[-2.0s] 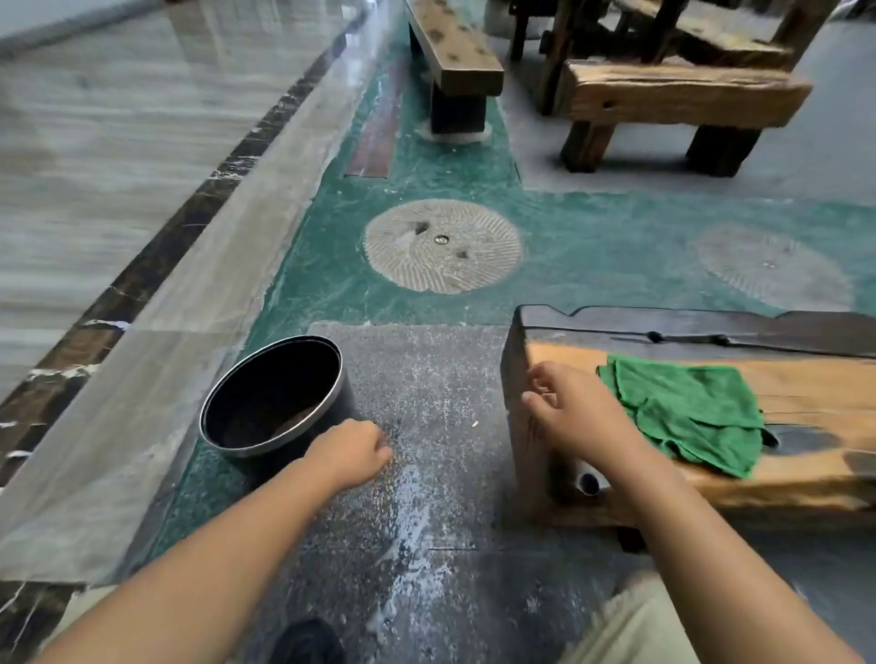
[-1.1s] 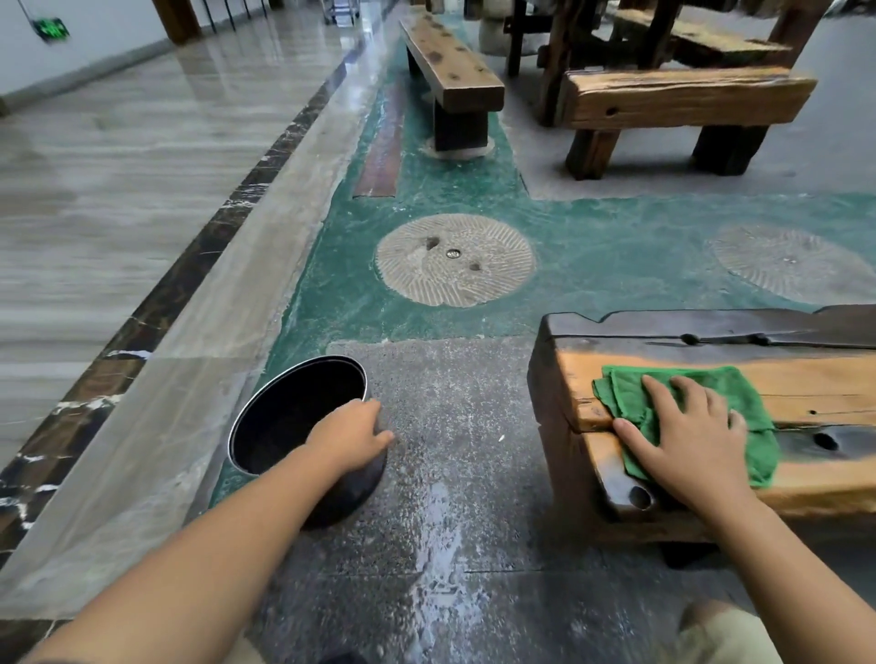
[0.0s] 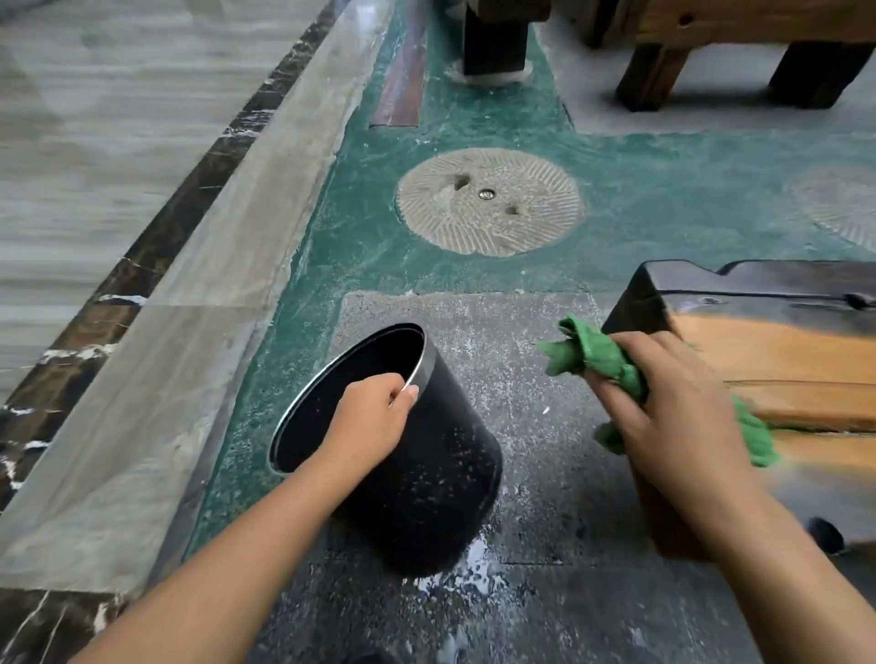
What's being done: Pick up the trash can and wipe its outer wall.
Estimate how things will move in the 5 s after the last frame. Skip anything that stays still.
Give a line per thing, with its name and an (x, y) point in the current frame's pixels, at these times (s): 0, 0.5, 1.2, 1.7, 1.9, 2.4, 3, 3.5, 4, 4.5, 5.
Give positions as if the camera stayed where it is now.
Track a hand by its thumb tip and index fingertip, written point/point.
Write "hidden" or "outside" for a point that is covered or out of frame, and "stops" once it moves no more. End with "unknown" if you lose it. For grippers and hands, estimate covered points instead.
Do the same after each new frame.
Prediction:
green rag: (637, 387) (427, 344) (390, 414) (376, 501) (386, 468) (439, 409) (448, 437) (428, 493) (441, 456) (469, 478) (459, 579)
black trash can with silver rim: (394, 449) (407, 459) (397, 463) (398, 452) (396, 450) (393, 454) (398, 451) (396, 442) (389, 466) (399, 506) (378, 549)
left hand: (411, 386)/(389, 413) (378, 377)/(366, 411) (356, 388)/(360, 397) (330, 387)/(318, 400) (331, 381)/(324, 402) (338, 385)/(324, 409) (340, 369)/(332, 390) (320, 372)/(312, 393) (332, 405)/(318, 426) (306, 513)/(313, 500) (371, 479)/(355, 485)
right hand: (590, 374)/(598, 355) (428, 335)/(425, 334) (362, 386)/(384, 358) (334, 559)/(356, 474) (356, 483)/(379, 421) (412, 368)/(412, 370) (434, 409)/(441, 375) (391, 526)/(422, 459) (431, 425)/(444, 387) (448, 421)/(437, 428) (465, 574)/(474, 510)

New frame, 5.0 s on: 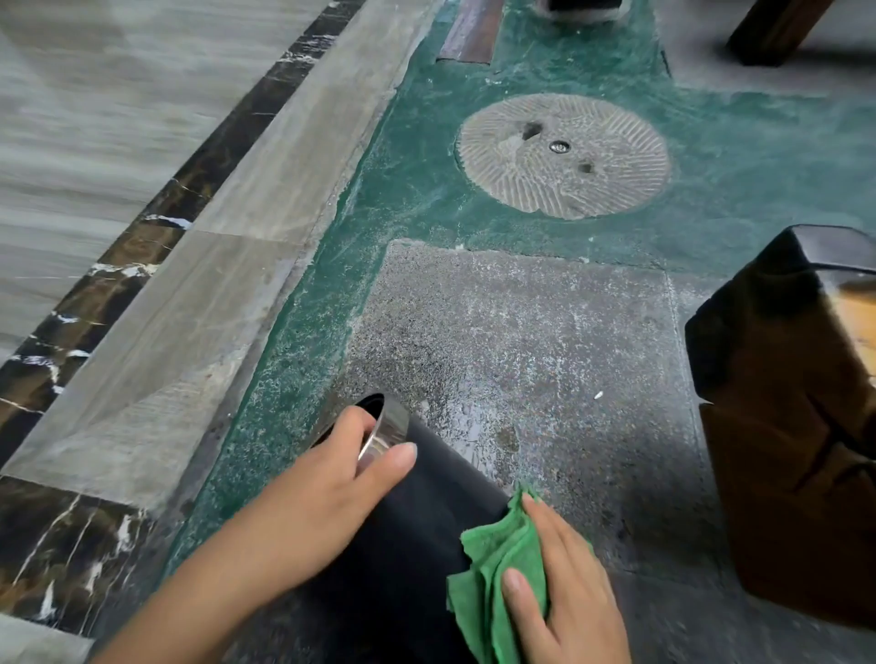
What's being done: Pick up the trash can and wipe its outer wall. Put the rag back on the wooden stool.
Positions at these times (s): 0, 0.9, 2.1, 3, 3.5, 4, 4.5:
green rag: (501, 582) (545, 524) (476, 402) (528, 510) (471, 495) (450, 446) (542, 440)
black trash can with silver rim: (411, 534) (487, 426) (453, 454) (461, 438) (455, 386) (419, 353) (436, 378)
left hand: (411, 448)/(389, 450) (417, 460)/(389, 498) (430, 385)/(399, 423) (459, 359)/(428, 395) (521, 415)/(485, 422) (463, 397)/(434, 398) (560, 365)/(542, 371)
right hand: (505, 574)/(520, 498) (540, 523)/(587, 467) (438, 328)/(431, 332) (527, 475)/(549, 430) (516, 463)/(525, 442) (483, 413)/(460, 412) (600, 392)/(532, 371)

